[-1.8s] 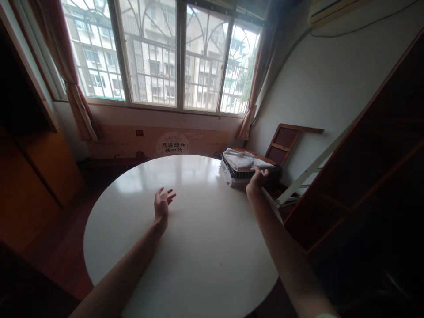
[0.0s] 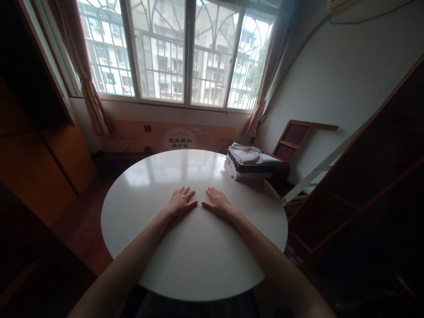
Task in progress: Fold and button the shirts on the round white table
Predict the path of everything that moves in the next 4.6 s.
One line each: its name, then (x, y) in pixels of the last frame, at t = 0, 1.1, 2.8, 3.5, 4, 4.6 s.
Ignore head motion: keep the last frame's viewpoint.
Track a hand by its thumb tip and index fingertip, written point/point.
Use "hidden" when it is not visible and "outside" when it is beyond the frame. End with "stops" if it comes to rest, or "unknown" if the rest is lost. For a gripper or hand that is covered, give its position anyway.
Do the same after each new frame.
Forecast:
white collared shirt: (250, 155) (250, 155) (247, 150) (203, 190) (208, 196) (203, 197)

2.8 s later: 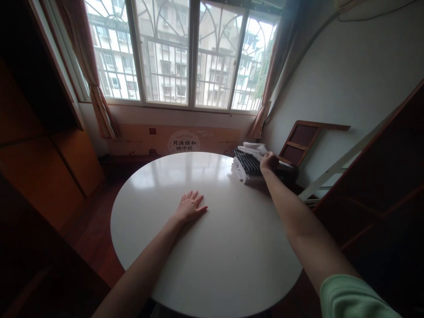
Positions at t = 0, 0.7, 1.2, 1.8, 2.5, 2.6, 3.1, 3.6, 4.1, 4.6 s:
white collared shirt: (258, 153) (214, 196) (220, 202) (215, 204) stops
left hand: (206, 206)/(203, 197) (190, 189)/(191, 188) (200, 195)/(201, 184) (203, 200)/(204, 202) (206, 199)/(204, 202) (206, 198)/(205, 201) (206, 198)/(207, 198) (208, 200)/(207, 200) (208, 202)/(207, 201) (207, 204)/(207, 200)
right hand: (264, 150)/(261, 152) (219, 189)/(219, 186) (215, 196)/(215, 191) (205, 202)/(205, 205) (206, 201)/(206, 200) (206, 200)/(205, 200) stops

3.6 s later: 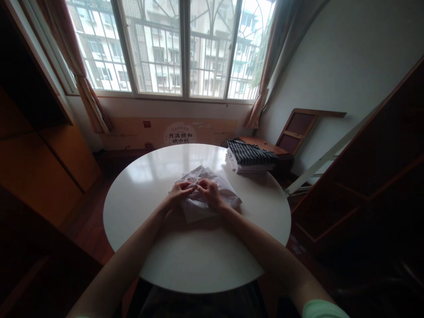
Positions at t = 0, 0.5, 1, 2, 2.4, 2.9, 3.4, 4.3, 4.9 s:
white collared shirt: (205, 193) (205, 192) (204, 193) (204, 193) (204, 193) (204, 193) (203, 193) (184, 183) (182, 183)
left hand: (196, 189)/(197, 189) (196, 191)/(196, 190) (196, 192)/(197, 189) (196, 193)/(197, 188) (196, 192)/(197, 188) (194, 187)/(195, 187) (192, 184)/(192, 183) (178, 178)/(177, 171) (195, 189)/(193, 188)

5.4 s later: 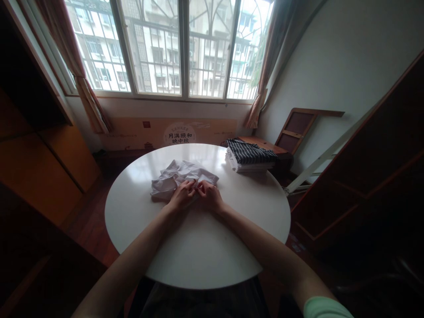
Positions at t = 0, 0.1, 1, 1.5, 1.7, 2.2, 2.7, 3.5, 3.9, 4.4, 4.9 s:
left hand: (195, 189)/(198, 183) (195, 190)/(198, 184) (195, 190)/(194, 192) (193, 190)/(193, 193) (194, 189)/(194, 193) stops

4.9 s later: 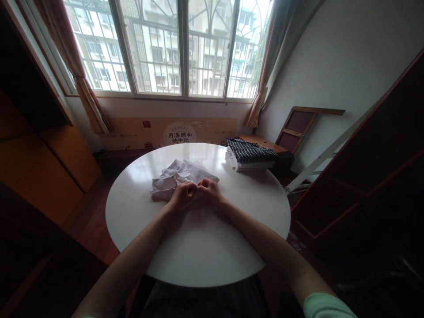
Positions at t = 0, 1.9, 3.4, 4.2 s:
white collared shirt: (183, 181) (187, 183) (208, 190) (201, 184)
left hand: (193, 192)/(195, 195) (154, 179)/(150, 176) (198, 187)/(199, 184) (143, 176)/(131, 169)
right hand: (199, 187)/(199, 188) (212, 173)/(213, 176) unknown

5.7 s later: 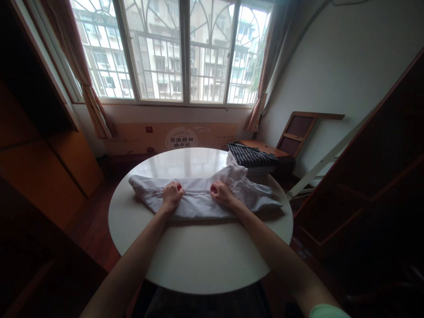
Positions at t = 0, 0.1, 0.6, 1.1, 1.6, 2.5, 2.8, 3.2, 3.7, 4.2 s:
white collared shirt: (205, 195) (205, 195) (205, 196) (204, 197) (204, 197) (203, 198) (203, 198) (204, 198) (214, 199) (220, 200)
left hand: (182, 189)/(183, 191) (184, 190)/(187, 190) (204, 198)/(207, 196) (201, 197)/(204, 197) (200, 198)/(203, 199) (199, 195)/(201, 195) (201, 196)/(202, 198) (199, 196)/(195, 195) (188, 198)/(189, 197) (196, 198)/(197, 199)
right hand: (212, 192)/(212, 192) (210, 192)/(211, 193) (207, 194)/(209, 194) (205, 194)/(205, 195) (207, 193)/(204, 197) (205, 195)/(205, 195) (206, 195)/(205, 196) (207, 196)/(208, 195) (219, 195)/(219, 195) (201, 195)/(202, 197)

